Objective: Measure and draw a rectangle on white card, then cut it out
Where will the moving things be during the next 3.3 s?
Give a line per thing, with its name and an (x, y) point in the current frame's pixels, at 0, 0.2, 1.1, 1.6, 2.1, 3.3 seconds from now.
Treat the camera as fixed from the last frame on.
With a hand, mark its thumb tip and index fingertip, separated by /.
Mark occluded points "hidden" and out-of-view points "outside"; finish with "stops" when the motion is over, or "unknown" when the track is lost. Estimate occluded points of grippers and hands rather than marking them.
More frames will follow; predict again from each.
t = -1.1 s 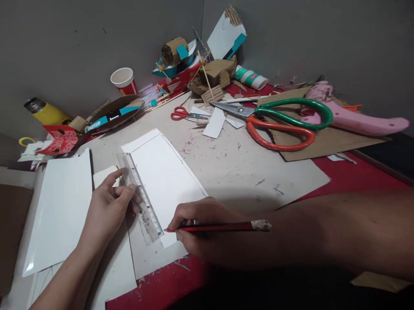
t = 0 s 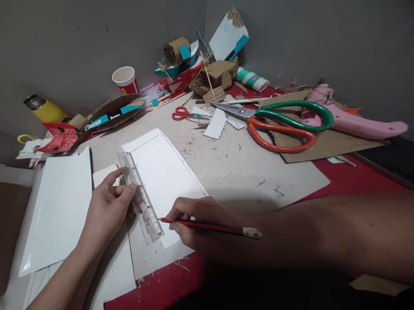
red pencil: (210, 226) (208, 226) (211, 227) (214, 230) (215, 231) (216, 233)
right hand: (182, 227)/(171, 229) (185, 226)/(181, 234) (185, 231)/(177, 233) (188, 236)/(182, 239) (190, 240)/(185, 243) (193, 242)/(186, 245)

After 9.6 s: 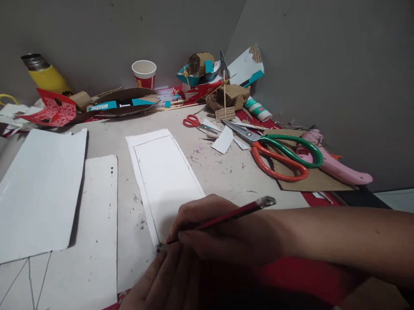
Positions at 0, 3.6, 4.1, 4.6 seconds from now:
clear plastic ruler: (162, 251) hidden hidden (205, 268)
red pencil: (221, 220) (336, 187) (289, 211) (336, 255)
white card with drawn rectangle: (167, 183) (167, 183) (167, 183) (159, 199)
right hand: (185, 238)/(175, 250) (236, 180)/(220, 184) (223, 197)/(211, 188) (221, 209)/(205, 193)

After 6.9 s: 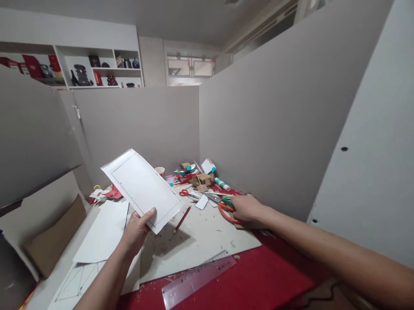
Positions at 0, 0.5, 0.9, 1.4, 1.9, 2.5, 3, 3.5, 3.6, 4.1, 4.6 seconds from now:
white card with drawn rectangle: (142, 189) (130, 192) (134, 195) (99, 214) (70, 233) (91, 230) (94, 229) (95, 233) stops
large orange and green scissors: (223, 204) (222, 201) (203, 194) (192, 215) (188, 226) (183, 242) (183, 242) (186, 242) (185, 242) (184, 241) hidden
left hand: (154, 204)/(156, 200) (152, 203)/(154, 203) (174, 210)/(174, 214) (158, 205)/(158, 209) (142, 208)/(146, 214) (153, 211)/(157, 216) (155, 210)/(161, 219) (159, 211)/(164, 218) (159, 211)/(164, 218) stops
right hand: (226, 206)/(225, 199) (208, 205)/(212, 205) (184, 202)/(193, 202) (187, 209)/(184, 218) unknown

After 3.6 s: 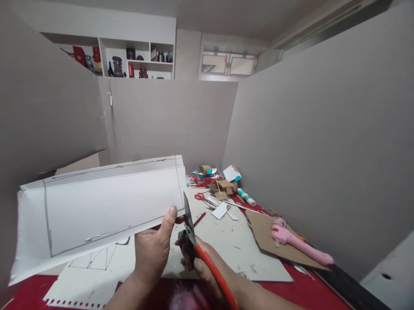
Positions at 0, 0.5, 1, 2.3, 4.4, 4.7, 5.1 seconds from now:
white card with drawn rectangle: (108, 213) (106, 214) (109, 214) (115, 210) (115, 213) stops
left hand: (174, 207)/(178, 216) (176, 207)/(179, 219) (176, 208)/(181, 218) (175, 206)/(180, 216) (174, 205)/(180, 220) (173, 205)/(178, 217) (175, 209)/(181, 228)
right hand: (195, 262)/(177, 250) (197, 260)/(182, 260) unknown

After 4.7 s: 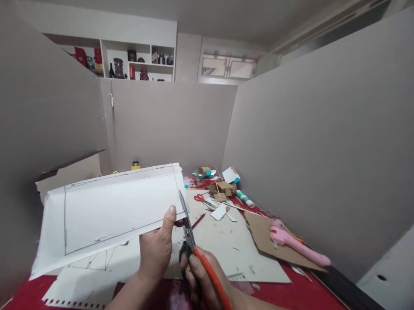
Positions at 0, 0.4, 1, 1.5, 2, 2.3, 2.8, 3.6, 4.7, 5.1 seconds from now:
white card with drawn rectangle: (116, 214) (117, 216) (119, 217) (118, 217) (119, 217) (120, 218) (121, 219) stops
left hand: (173, 206)/(178, 218) (176, 210)/(181, 229) (178, 210)/(183, 229) (178, 210)/(183, 230) (180, 211)/(185, 233) (180, 211)/(185, 233) (180, 213)/(185, 236) (182, 214)/(186, 235) (184, 217)/(187, 239) (185, 217)/(187, 237)

